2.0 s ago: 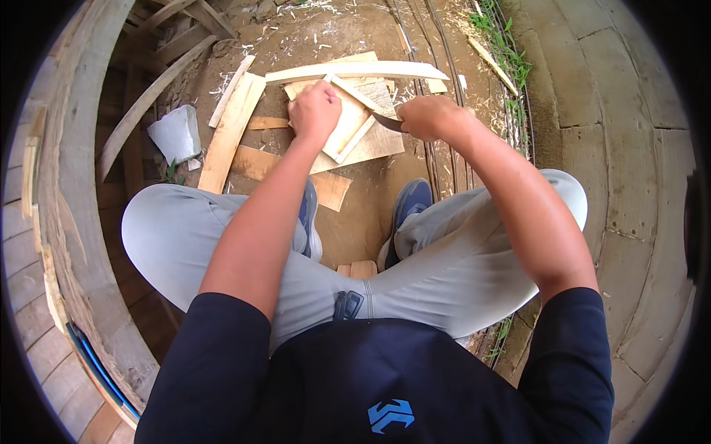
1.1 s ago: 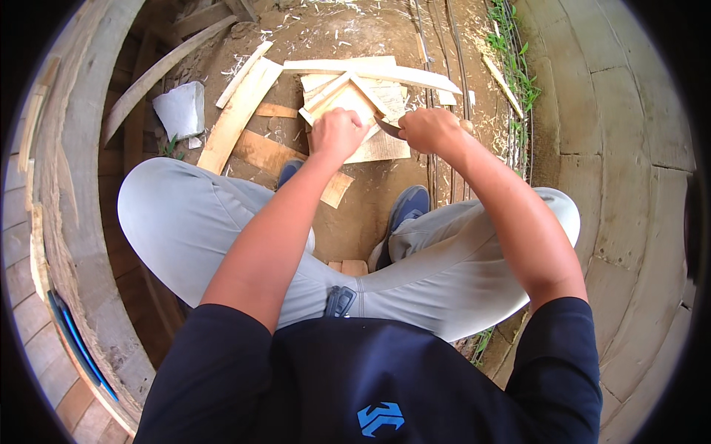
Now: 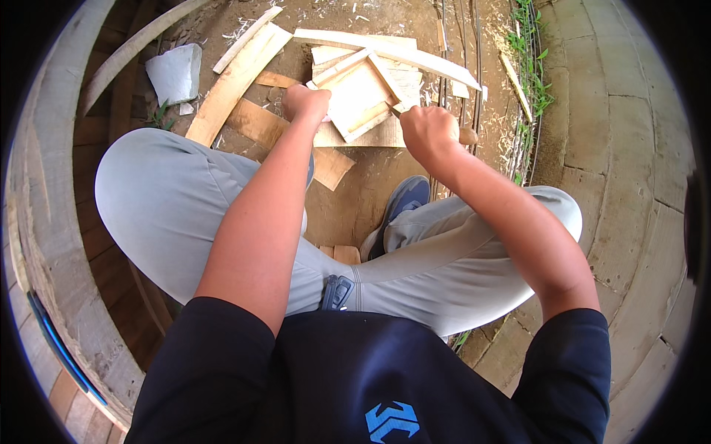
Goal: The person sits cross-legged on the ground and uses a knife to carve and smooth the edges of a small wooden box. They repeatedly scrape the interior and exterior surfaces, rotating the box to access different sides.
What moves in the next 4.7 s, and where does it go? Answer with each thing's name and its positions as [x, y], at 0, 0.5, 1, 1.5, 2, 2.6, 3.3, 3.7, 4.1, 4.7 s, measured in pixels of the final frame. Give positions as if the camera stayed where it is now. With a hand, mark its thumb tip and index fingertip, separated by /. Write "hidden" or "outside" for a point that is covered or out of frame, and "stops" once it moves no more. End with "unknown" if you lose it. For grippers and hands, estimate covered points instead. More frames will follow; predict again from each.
small square wooden box: [355, 94] [358, 93] [356, 92] [362, 94] [361, 94] [360, 95] [356, 99] [376, 108] [390, 115] [399, 146]
curved knife with wooden handle: [404, 118] [409, 124] [408, 124] [408, 124] [425, 108] [416, 122] [439, 110] [481, 78] [507, 88] [462, 115]
left hand: [328, 94]/[320, 96] [330, 94]/[320, 96] [324, 92]/[317, 95] [328, 94]/[319, 96] [327, 95]/[307, 90] [338, 70]/[316, 57] [331, 91]/[320, 81] [348, 107]/[340, 108] [365, 118]/[346, 107] [372, 149]/[361, 149]
right hand: [418, 126]/[422, 131] [418, 141]/[417, 140] [419, 140]/[421, 138] [415, 135]/[418, 139] [426, 107]/[437, 113] [416, 121]/[430, 128] [455, 124]/[449, 125] [503, 93]/[496, 89] [519, 96]/[518, 99] [470, 116]/[473, 119]

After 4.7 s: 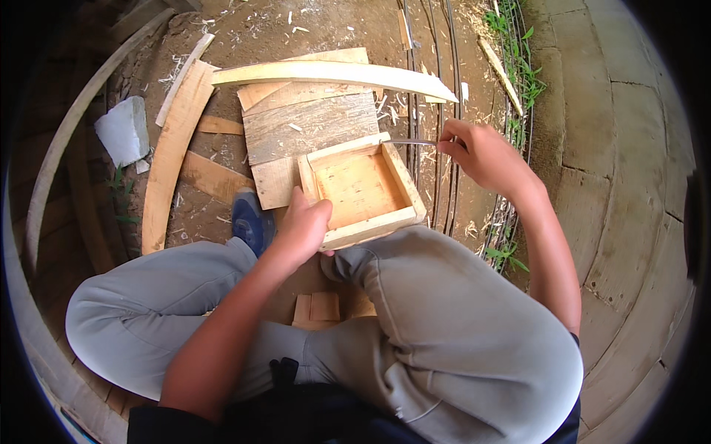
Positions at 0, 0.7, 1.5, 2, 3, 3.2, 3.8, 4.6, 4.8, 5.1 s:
small square wooden box: [361, 191] [365, 204] [371, 209] [374, 211] [367, 213] stops
curved knife with wooden handle: [435, 143] [446, 167] [440, 170] [436, 175] [430, 173] [431, 174] [434, 175] stops
left hand: [327, 204]/[319, 198] [335, 222]/[324, 230] [360, 173]/[354, 161] [363, 175]/[356, 165] [362, 172]/[356, 158] [360, 173]/[354, 159] [347, 174]/[356, 158] [328, 204]/[306, 183] [328, 203]/[311, 188] [328, 203]/[314, 192]
right hand: [445, 146]/[451, 146] [462, 168]/[465, 168] [473, 177]/[453, 167] [462, 178]/[451, 171] [450, 180]/[450, 177] [458, 183]/[448, 180] [458, 179]/[453, 181] stops

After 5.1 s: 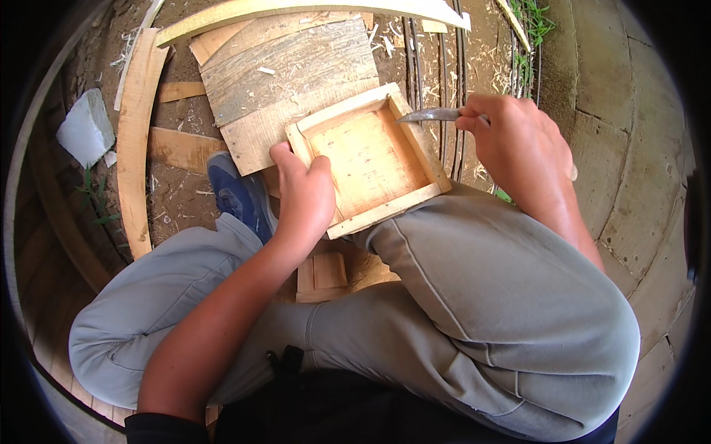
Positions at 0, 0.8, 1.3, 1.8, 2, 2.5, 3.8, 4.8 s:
right hand: [482, 118]/[473, 120] [485, 116]/[480, 117] [478, 133]/[472, 129] [485, 115]/[485, 118] [485, 121]/[481, 121] [483, 142]/[470, 129] [470, 132]/[465, 126] [480, 114]/[474, 112]

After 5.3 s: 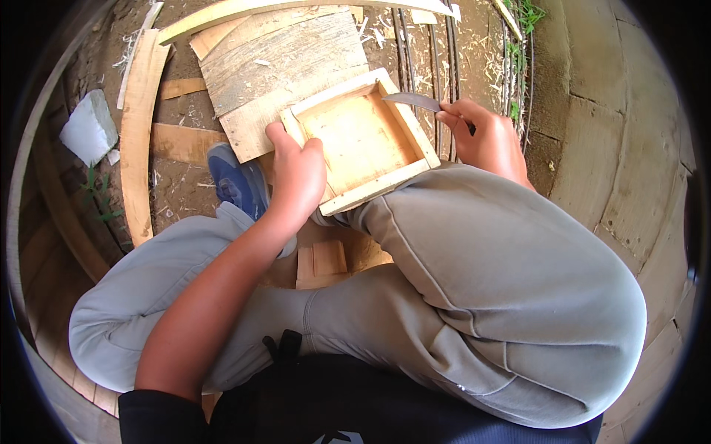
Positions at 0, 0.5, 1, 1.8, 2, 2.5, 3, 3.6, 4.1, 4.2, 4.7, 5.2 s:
right hand: [453, 117]/[451, 115] [471, 97]/[464, 94] [469, 98]/[461, 97] [454, 113]/[450, 107] [464, 100]/[460, 99] [470, 95]/[465, 95] [466, 94]/[464, 92] [455, 108]/[449, 104] [471, 99]/[465, 98] [471, 100]/[464, 100] [465, 104]/[461, 103] [451, 104]/[451, 101]

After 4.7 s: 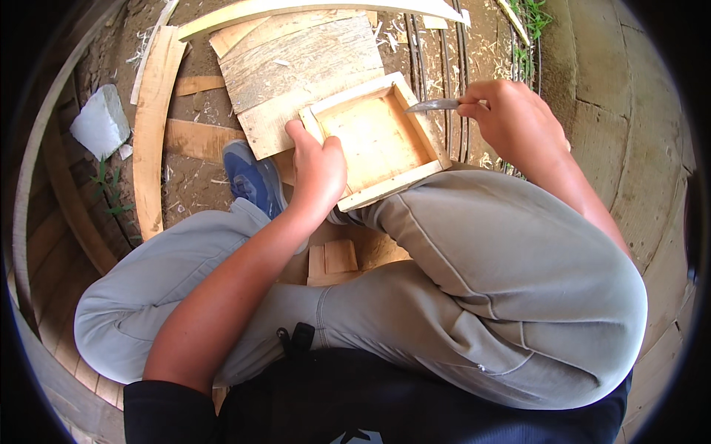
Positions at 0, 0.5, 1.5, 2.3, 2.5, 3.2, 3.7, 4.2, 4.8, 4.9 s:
curved knife with wooden handle: [455, 104] [449, 103] [452, 95] [459, 80] [453, 80] [448, 85] [448, 90] [436, 87] [447, 89] [446, 90]
right hand: [478, 108]/[474, 108] [465, 108]/[464, 106] [477, 96]/[468, 94] [472, 86]/[477, 83] [464, 80]/[468, 76] [459, 81]/[458, 80] [456, 86]/[458, 91] [449, 80]/[450, 85] [457, 81]/[456, 88] [452, 81]/[451, 86]

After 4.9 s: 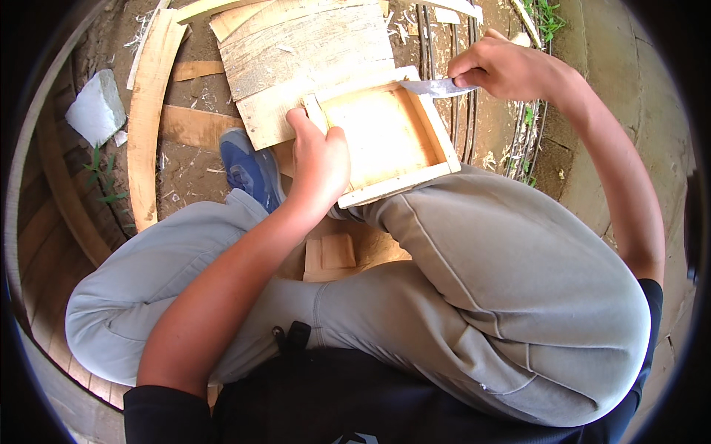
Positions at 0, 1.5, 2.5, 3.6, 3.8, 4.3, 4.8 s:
small square wooden box: [379, 135] [378, 137] [383, 135] [350, 125] [309, 101] [314, 97] [356, 112]
curved knife with wooden handle: [455, 85] [446, 83] [464, 88] [443, 60] [422, 66] [407, 67] [425, 76]
left hand: [333, 129]/[314, 115] [333, 128]/[313, 113] [338, 125]/[317, 108] [305, 126]/[270, 108] [281, 112]/[235, 104] [274, 60]/[265, 43] [319, 92]/[318, 66]
right hand: [462, 77]/[461, 82] [456, 78]/[464, 80] [471, 84]/[477, 84] [455, 62]/[454, 59] [433, 73]/[433, 65] [428, 73]/[408, 57] [439, 87]/[428, 70]

